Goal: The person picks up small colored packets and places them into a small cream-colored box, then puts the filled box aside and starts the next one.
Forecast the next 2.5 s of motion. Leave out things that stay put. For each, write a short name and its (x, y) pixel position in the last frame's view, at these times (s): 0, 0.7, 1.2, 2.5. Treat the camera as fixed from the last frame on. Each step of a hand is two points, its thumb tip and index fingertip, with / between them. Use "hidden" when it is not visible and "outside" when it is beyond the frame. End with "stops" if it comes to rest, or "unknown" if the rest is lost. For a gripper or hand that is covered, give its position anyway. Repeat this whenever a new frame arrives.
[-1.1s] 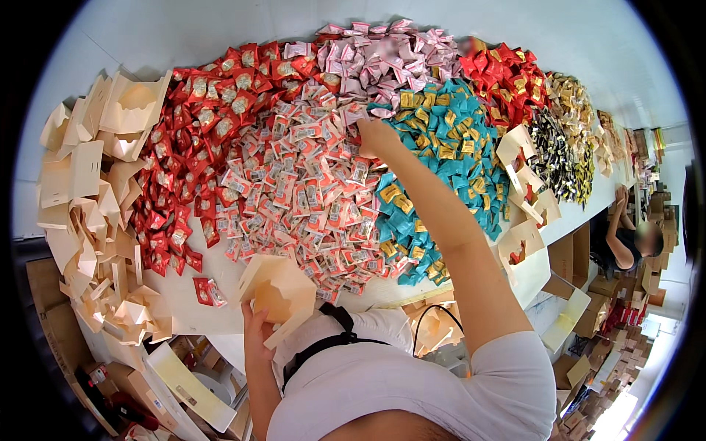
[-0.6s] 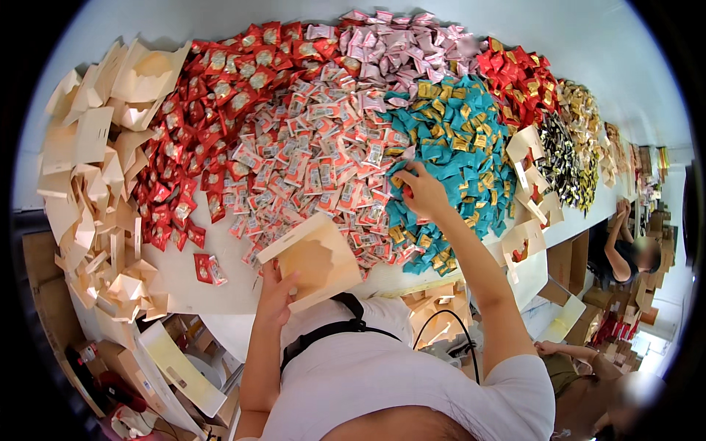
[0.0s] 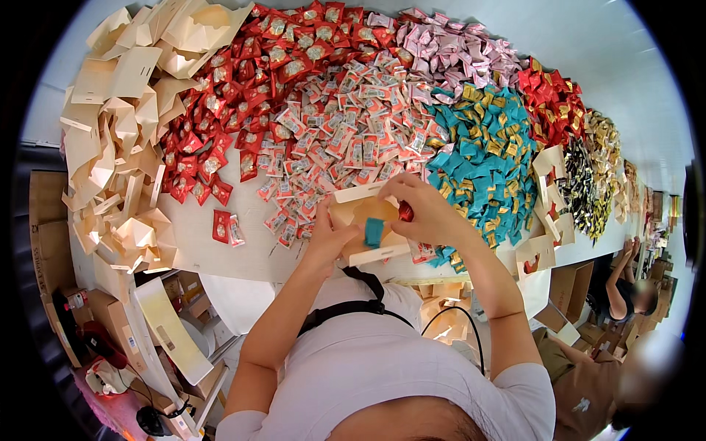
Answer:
shiny red packet: (405, 212) (399, 226) (388, 237) (392, 205)
right hand: (393, 222)/(389, 200) (384, 232)/(378, 202) (380, 244)/(374, 217) (378, 215)/(390, 177)

